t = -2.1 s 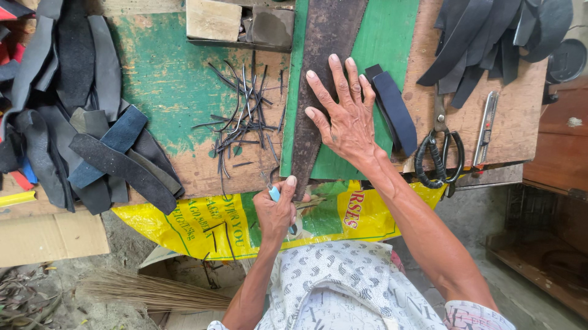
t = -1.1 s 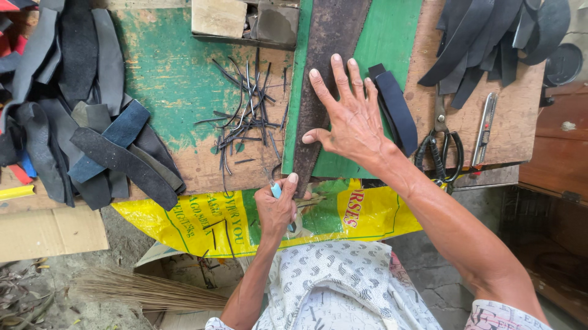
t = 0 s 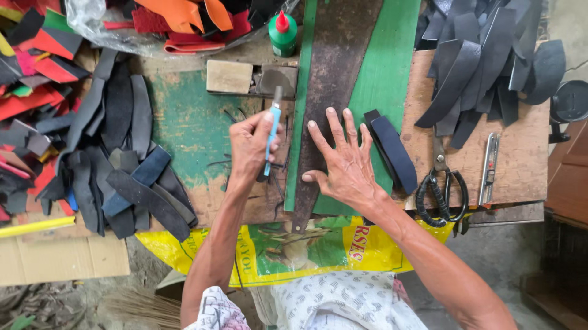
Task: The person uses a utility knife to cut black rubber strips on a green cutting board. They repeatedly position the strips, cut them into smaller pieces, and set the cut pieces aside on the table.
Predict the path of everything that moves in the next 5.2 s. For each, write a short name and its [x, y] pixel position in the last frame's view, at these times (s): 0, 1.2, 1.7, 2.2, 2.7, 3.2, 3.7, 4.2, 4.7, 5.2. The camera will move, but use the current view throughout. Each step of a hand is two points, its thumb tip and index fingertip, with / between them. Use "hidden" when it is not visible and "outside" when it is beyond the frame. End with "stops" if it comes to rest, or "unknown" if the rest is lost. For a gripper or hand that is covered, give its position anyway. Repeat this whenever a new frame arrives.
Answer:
light blue utility knife: [273, 131] [272, 132] [272, 134] [244, 124] [283, 240] [282, 235] [282, 234] [260, 230] [295, 146] [297, 144]
rusty hand saw blade: [331, 82] [331, 82] [331, 82] [331, 82] [324, 102] stops
left hand: [266, 109]/[276, 120] [267, 111]/[277, 122] [266, 112]/[274, 123] [244, 116]/[254, 123] [297, 225]/[297, 225] [296, 219]/[297, 219] [295, 219]/[297, 220] [270, 223]/[275, 217] [297, 145]/[298, 138] [299, 143]/[300, 137]

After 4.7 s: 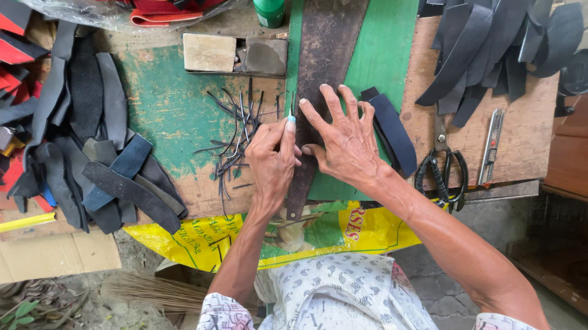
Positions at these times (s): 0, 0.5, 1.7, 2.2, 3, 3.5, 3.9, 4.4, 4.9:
light blue utility knife: [290, 126] [292, 124] [292, 161] [291, 126] [293, 124] [294, 129] [290, 155] [291, 123] [292, 121]
left hand: [292, 125]/[293, 117] [294, 123]/[296, 116] [292, 157]/[294, 152] [290, 123]/[290, 117] [294, 122]/[295, 118] [294, 126]/[296, 128] [291, 156]/[292, 154] [292, 120]/[292, 116] [292, 119]/[294, 118]

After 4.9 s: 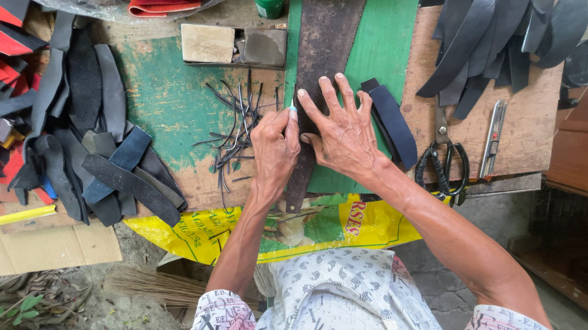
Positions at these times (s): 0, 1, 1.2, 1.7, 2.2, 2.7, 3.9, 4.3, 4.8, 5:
light blue utility knife: [292, 116] [282, 136] [283, 116] [225, 117] [262, 209] [187, 206] [274, 194] [265, 189] [244, 187] [242, 187]
rusty hand saw blade: [322, 69] [322, 69] [322, 69] [322, 69] [305, 66] [265, 82] [290, 62] [290, 62] [300, 60] [295, 62]
black rubber strip: hidden hidden hidden hidden hidden [297, 121] [314, 184] [341, 162] hidden hidden
left hand: [292, 113]/[294, 113] [288, 136]/[284, 134] [290, 112]/[284, 105] [242, 112]/[235, 112] [277, 197]/[268, 193] [201, 187]/[193, 185] [304, 189]/[281, 177] [280, 176]/[271, 171] [261, 177]/[246, 171] [261, 176]/[252, 176]
right hand: [311, 140]/[302, 93] [308, 138]/[302, 92] [309, 138]/[301, 92] [306, 136]/[301, 91] [313, 123]/[317, 89] [298, 130]/[319, 82] [318, 192]/[314, 172] [350, 163]/[348, 143] [400, 128]/[411, 105] [395, 130]/[408, 122]

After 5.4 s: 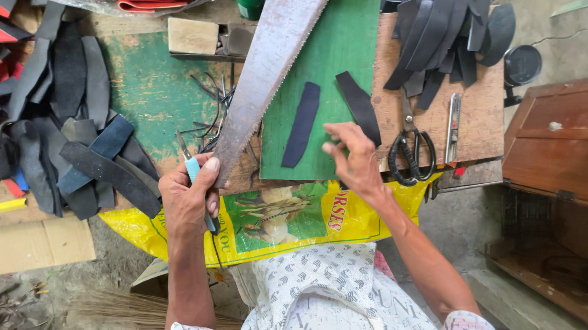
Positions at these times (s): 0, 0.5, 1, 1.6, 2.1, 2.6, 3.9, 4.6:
light blue utility knife: [197, 179] [199, 184] [268, 206] [267, 204] [263, 205] [212, 210] [215, 202] [254, 217]
rusty hand saw blade: [266, 62] [266, 65] [299, 73] [296, 72] [293, 70] [276, 72] [280, 69] [291, 76]
navy blue rubber strip: [301, 125] [283, 120] [277, 119] hidden hidden [287, 126] [398, 35] [398, 35]
left hand: [212, 162]/[216, 156] [215, 167]/[220, 159] [280, 191]/[282, 188] [279, 188]/[282, 190] [274, 190]/[278, 189] [223, 194]/[230, 190] [225, 185]/[233, 183] [266, 201]/[273, 200]
right hand: [325, 148]/[327, 124] [290, 162]/[296, 113] [290, 122]/[289, 92] [288, 118]/[286, 88] [310, 111]/[310, 90] [285, 135]/[292, 108] [340, 128]/[336, 106] [317, 118]/[315, 95]

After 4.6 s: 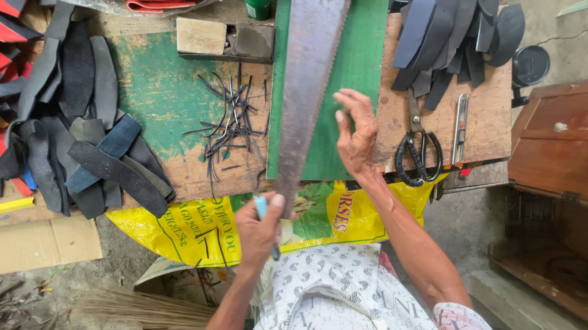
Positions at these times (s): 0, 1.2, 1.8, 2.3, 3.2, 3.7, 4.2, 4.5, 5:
light blue utility knife: [264, 214] [277, 197] [274, 196] [275, 196] [274, 195] [277, 195] [271, 197] [214, 181] [193, 197]
rusty hand saw blade: [306, 73] [311, 68] [307, 67] [311, 67] [309, 67] [313, 65] [310, 63] [292, 48] [258, 42]
black tapered rubber strip: [372, 108] [372, 108] [372, 108] [372, 108] [372, 108] [372, 108] [372, 108] [372, 108] [312, 115]
left hand: [276, 198]/[282, 197] [293, 188]/[296, 195] [290, 188]/[294, 196] [290, 187]/[293, 197] [290, 186]/[294, 191] [292, 186]/[295, 193] [285, 185]/[291, 185] [227, 173]/[235, 171] [217, 167]/[223, 166]
right hand: [329, 116]/[329, 93] [307, 112]/[308, 83] [306, 112]/[307, 83] [302, 128]/[308, 84] [299, 141]/[304, 83] [300, 141]/[305, 82] [315, 116]/[330, 70] [331, 109]/[334, 91] [307, 119]/[317, 84]

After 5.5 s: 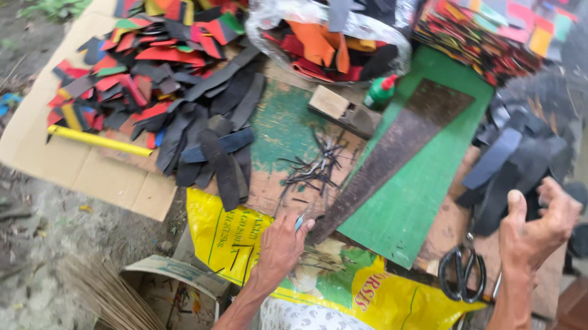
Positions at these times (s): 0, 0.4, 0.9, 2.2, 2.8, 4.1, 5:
light blue utility knife: [298, 225] [337, 173] stops
rusty hand saw blade: [395, 153] [418, 157] stops
bunch of dark rubber strips: [231, 94] [231, 94] [304, 113] [354, 135] [307, 132] [265, 137] [300, 170]
narrow black rubber strip: hidden hidden hidden hidden hidden [420, 170] [451, 199]
dark grey rubber strip: hidden hidden hidden hidden hidden [256, 116] [343, 159]
left hand: [311, 223]/[302, 219] [314, 162]/[301, 138] [287, 104]/[286, 83] [307, 95]/[307, 86] [302, 112]/[291, 92] [277, 143]/[278, 131] [301, 152]/[313, 149]
right hand: [502, 197]/[529, 189] [398, 178]/[405, 159] [322, 94]/[309, 73] [358, 123]/[354, 104] [322, 127]/[308, 112] [431, 188]/[436, 163] [339, 170]/[337, 158]

